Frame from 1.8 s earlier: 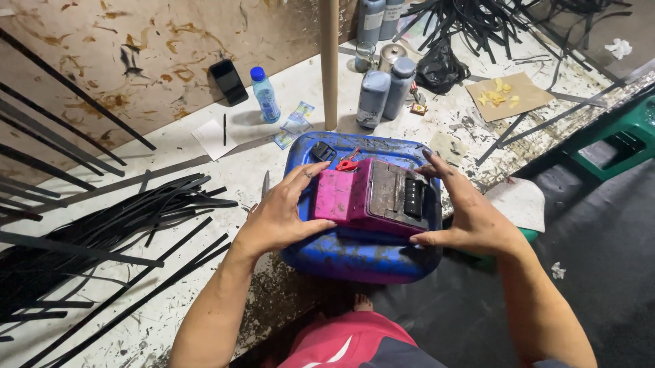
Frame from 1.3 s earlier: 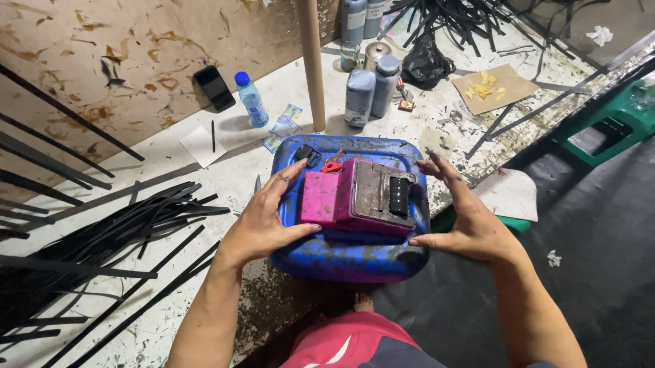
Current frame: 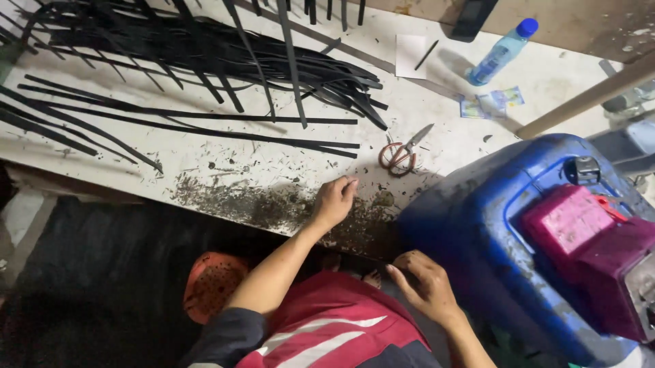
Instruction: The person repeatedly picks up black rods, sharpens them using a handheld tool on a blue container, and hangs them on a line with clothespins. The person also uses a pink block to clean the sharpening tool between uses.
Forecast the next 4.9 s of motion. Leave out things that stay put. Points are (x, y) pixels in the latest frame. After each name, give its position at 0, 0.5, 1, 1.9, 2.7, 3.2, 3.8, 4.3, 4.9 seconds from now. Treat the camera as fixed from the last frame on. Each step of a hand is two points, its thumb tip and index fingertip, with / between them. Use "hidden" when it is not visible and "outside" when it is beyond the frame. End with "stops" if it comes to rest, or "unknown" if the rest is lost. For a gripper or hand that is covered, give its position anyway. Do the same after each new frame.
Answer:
long black strip: (200, 131) (192, 125) (196, 123) (299, 191) (426, 276) (505, 328) (509, 329) (491, 288) (525, 282)
left hand: (356, 183)/(358, 183) (341, 155)/(343, 147) (339, 158)/(337, 157) (416, 229)/(423, 228) (386, 242)/(381, 240) (475, 320)/(511, 293) (483, 316)/(484, 305) (436, 229)/(435, 223) (507, 263)/(495, 253)
right hand: (389, 268)/(396, 275) (348, 232)/(353, 239) (367, 223)/(368, 222) (410, 232)/(418, 213) (498, 331)/(489, 343) (502, 340)/(490, 338) (500, 331)/(486, 320) (524, 334)/(511, 332) (511, 286)/(502, 284)

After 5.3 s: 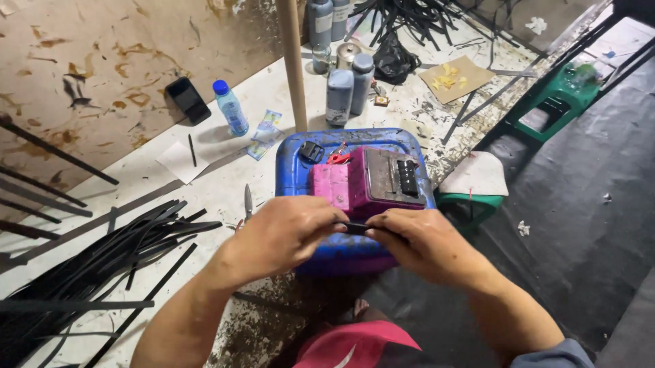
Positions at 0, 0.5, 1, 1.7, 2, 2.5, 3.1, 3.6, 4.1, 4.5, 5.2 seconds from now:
long black strip: (356, 228) (387, 171) (386, 173) (390, 177) (391, 178) (304, 183) (304, 185) (312, 176) (314, 175) (315, 175) (312, 180)
left hand: (342, 229)/(342, 224) (367, 175)/(366, 174) (366, 175)/(365, 177) (370, 174)/(371, 176) (372, 174)/(371, 180) (386, 181)/(384, 186) (392, 183)/(396, 187) (394, 179)/(403, 178) stops
right hand: (370, 229)/(372, 234) (415, 171)/(411, 172) (410, 173)/(409, 171) (406, 180)/(408, 176) (408, 180)/(410, 177) (426, 185)/(429, 182) (420, 179)/(422, 181) (432, 183)/(432, 184) (436, 185)/(437, 186) (434, 186)/(437, 188) (422, 182)/(421, 181)

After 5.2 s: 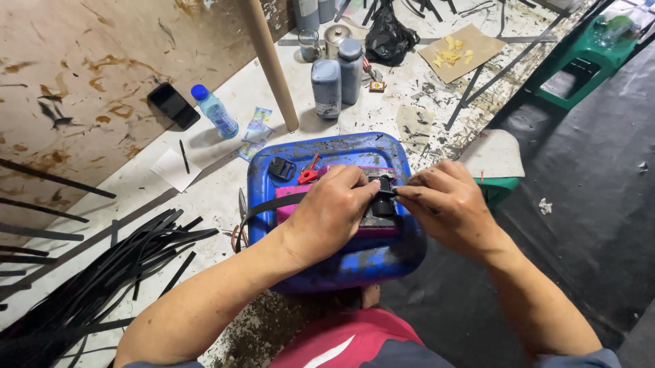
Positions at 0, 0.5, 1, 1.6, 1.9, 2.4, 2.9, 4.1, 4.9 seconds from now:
long black strip: (278, 202) (278, 201) (278, 200) (282, 200) (282, 198) (284, 199) (291, 195) (382, 190) (383, 191)

